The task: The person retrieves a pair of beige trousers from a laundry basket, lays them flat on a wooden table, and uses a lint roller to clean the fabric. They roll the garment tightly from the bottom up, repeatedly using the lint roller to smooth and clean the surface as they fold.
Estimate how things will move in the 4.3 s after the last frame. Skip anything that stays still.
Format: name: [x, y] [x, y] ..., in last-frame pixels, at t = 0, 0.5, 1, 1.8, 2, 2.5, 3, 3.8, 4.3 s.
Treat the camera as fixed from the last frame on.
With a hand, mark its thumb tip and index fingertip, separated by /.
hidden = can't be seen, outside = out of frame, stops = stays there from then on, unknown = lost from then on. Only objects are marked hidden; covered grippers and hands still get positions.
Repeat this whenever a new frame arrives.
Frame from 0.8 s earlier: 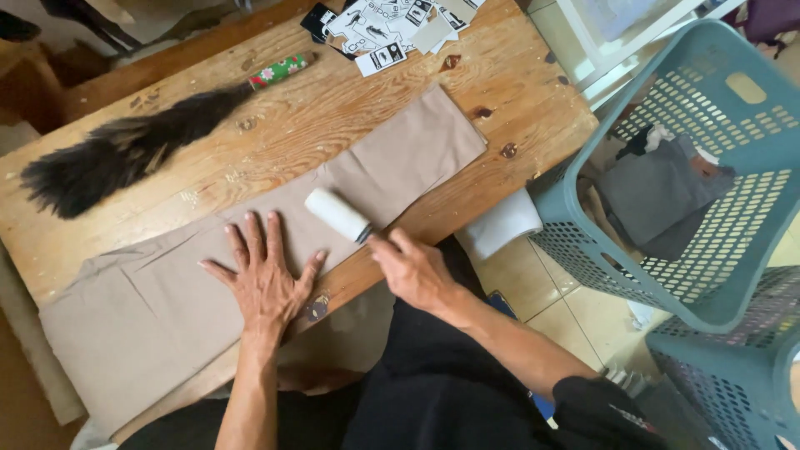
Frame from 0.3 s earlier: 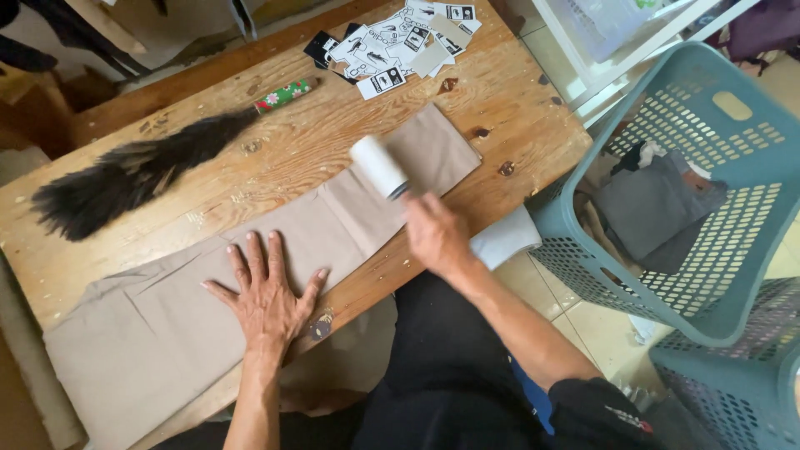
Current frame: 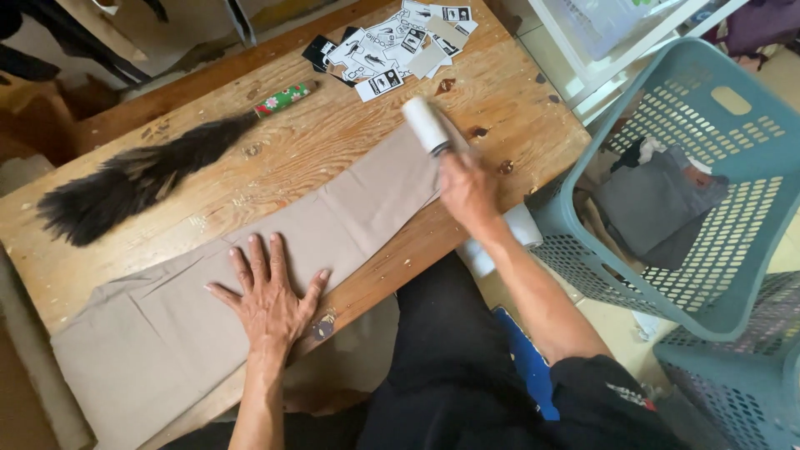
white lint roller with gray handle: [435, 140] [430, 173] [465, 170] [458, 134] [392, 172] [363, 90] [315, 93] [303, 90] [300, 96]
right hand: [438, 176]/[434, 166] [440, 206]/[437, 205] [471, 202]/[470, 197] [465, 169]/[469, 156] [418, 192]/[412, 182] [381, 111]/[384, 93] [294, 93]/[297, 72] [274, 78]/outside [276, 104]/[266, 10]

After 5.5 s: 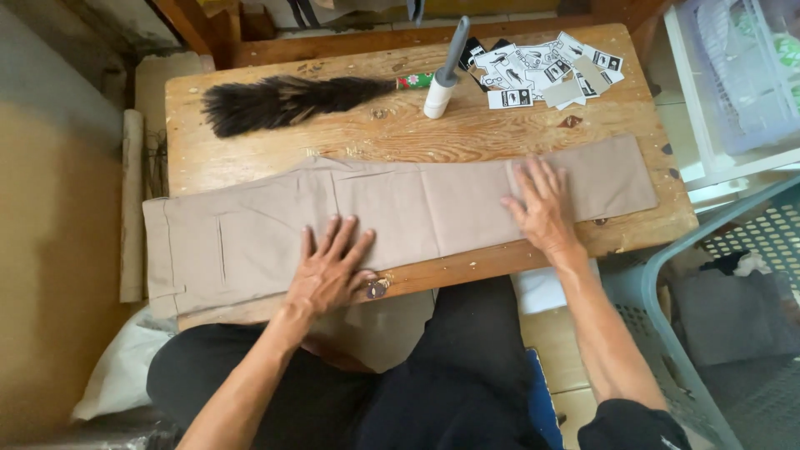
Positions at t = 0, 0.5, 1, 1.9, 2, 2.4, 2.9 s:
beige trousers: [402, 215] [405, 206] [404, 206] [409, 225] [414, 219] [428, 206] [480, 183]
left hand: [377, 274]/[376, 232] [372, 282]/[361, 233] [318, 259]/[326, 233] [269, 213]/[270, 195] [294, 221]/[292, 178] [367, 258]/[343, 203] [429, 232]/[402, 179]
right hand: [497, 202]/[510, 172] [401, 251]/[402, 251] [429, 242]/[423, 233] [530, 157]/[531, 155] [515, 153]/[518, 131] [448, 213]/[459, 179] [511, 188]/[536, 154]

